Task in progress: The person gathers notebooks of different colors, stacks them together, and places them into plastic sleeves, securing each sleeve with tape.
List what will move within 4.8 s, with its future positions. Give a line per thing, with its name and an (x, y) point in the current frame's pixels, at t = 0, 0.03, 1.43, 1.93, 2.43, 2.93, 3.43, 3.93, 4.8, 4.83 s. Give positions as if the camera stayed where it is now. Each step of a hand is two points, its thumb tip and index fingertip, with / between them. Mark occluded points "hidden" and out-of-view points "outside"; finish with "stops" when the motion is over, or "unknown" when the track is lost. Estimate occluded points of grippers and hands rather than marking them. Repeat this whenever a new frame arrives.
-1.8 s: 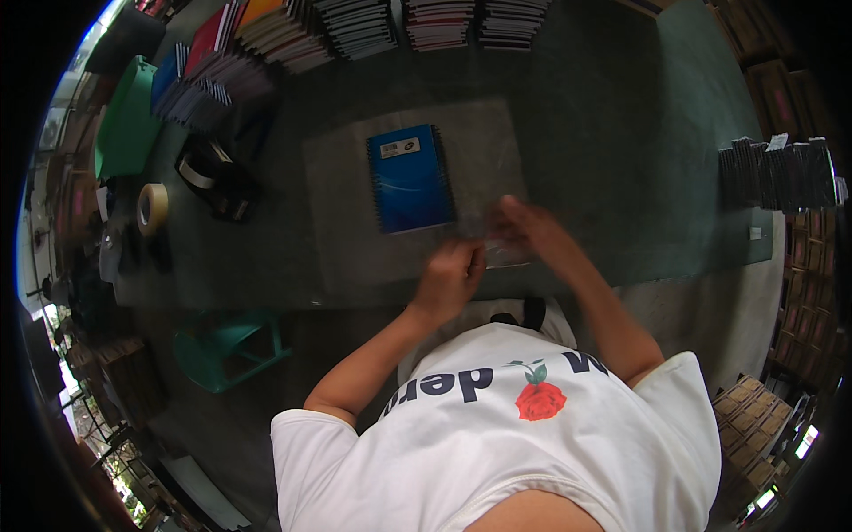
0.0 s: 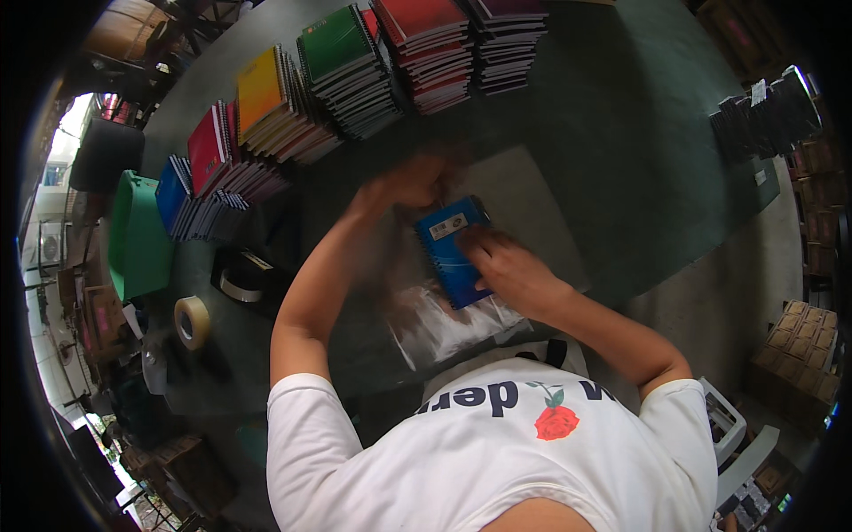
stack of spiral notebooks with blue cover: (455, 250) (454, 250) (460, 246) (463, 244) (468, 238) (468, 241) (462, 243) (477, 251) stops
clear plastic sleeve: (446, 286) (446, 286) (497, 270) (498, 275) (486, 276) (485, 270) (474, 266) (481, 268) stops
left hand: (447, 181)/(464, 163) (442, 188)/(461, 170) (483, 260)/(472, 255) (482, 260)/(469, 264) (258, 300)/(270, 307) (349, 299)/(342, 302) (453, 263)/(412, 240) (488, 293)/(447, 237) (468, 282)/(459, 261) (469, 277)/(454, 254)
right hand: (483, 279)/(470, 253) (483, 279)/(469, 251) (454, 253)/(436, 215) (497, 246)/(472, 239) (488, 251)/(479, 233) (491, 252)/(458, 197) (490, 246)/(490, 190) (491, 299)/(479, 222) (503, 273)/(489, 249) (500, 267)/(488, 237)

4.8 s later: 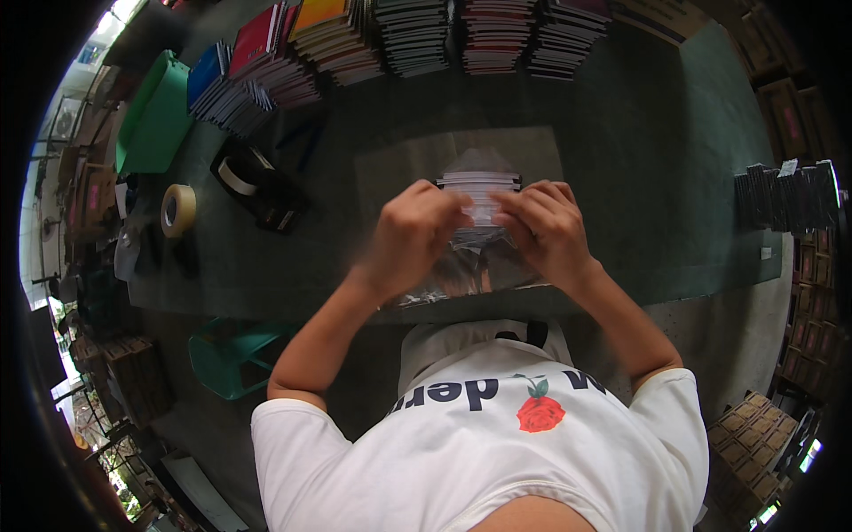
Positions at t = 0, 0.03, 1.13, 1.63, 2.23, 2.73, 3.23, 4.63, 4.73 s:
stack of spiral notebooks with blue cover: (479, 206) (480, 205) (485, 208) (484, 208) (478, 212) (478, 209) (475, 209) (467, 191) (471, 193)
clear plastic sleeve: (479, 219) (480, 219) (483, 213) (483, 212) (479, 216) (478, 214) (475, 213) (470, 187) (471, 198)
left hand: (463, 225)/(461, 199) (466, 220)/(458, 191) (286, 186)/(271, 185) (276, 237)/(277, 242) (490, 211)/(460, 203) (418, 253)/(397, 236) (454, 188)/(422, 184) (489, 261)/(489, 214) (479, 219)/(481, 167)
right hand: (499, 229)/(494, 199) (498, 221)/(496, 187) (518, 229)/(497, 216) (522, 225)/(497, 214) (508, 228)/(494, 208) (499, 225)/(491, 185) (487, 236)/(479, 137) (520, 212)/(531, 178) (498, 224)/(512, 190)

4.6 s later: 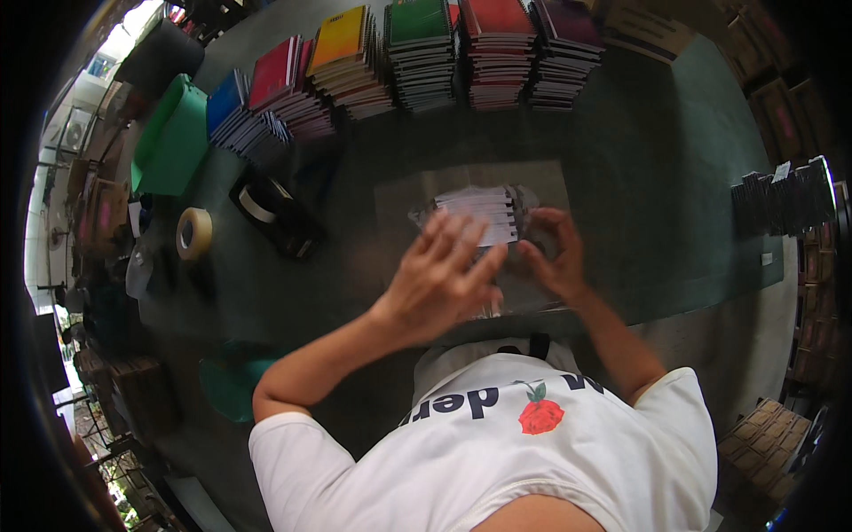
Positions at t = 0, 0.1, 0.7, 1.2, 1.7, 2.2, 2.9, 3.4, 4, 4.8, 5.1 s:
stack of spiral notebooks with blue cover: (477, 221) (480, 223) (465, 229) (469, 225) (466, 226) (471, 229) (468, 230) (463, 229) (479, 227) (463, 232) (468, 236)
clear plastic sleeve: (479, 217) (480, 227) (466, 246) (467, 245) (463, 250) (471, 248) (469, 244) (464, 237) (481, 224) (465, 237) (467, 246)
left hand: (498, 284)/(498, 242) (488, 246)/(489, 199) (438, 262)/(457, 258) (454, 231)/(458, 229) (449, 240)/(471, 225) (463, 232)/(467, 225) (444, 242)/(453, 223) (472, 255)/(443, 186) (465, 231)/(473, 206) (472, 274)/(472, 266) (406, 267)/(403, 260)
right hand: (525, 239)/(534, 207) (506, 250)/(518, 218) (504, 246)/(481, 233) (490, 255)/(475, 238) (488, 266)/(455, 250) (492, 254)/(469, 235) (495, 252)/(481, 239) (481, 244)/(481, 235) (491, 234)/(478, 207) (487, 242)/(447, 215) (492, 244)/(454, 222)

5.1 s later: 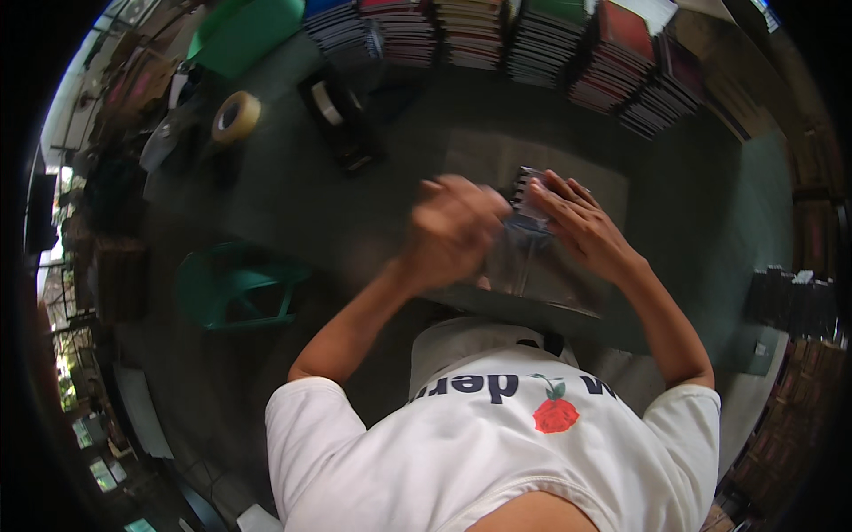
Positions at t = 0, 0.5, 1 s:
left hand: (474, 211)/(475, 203) (342, 134)/(343, 144) (518, 217)/(517, 225)

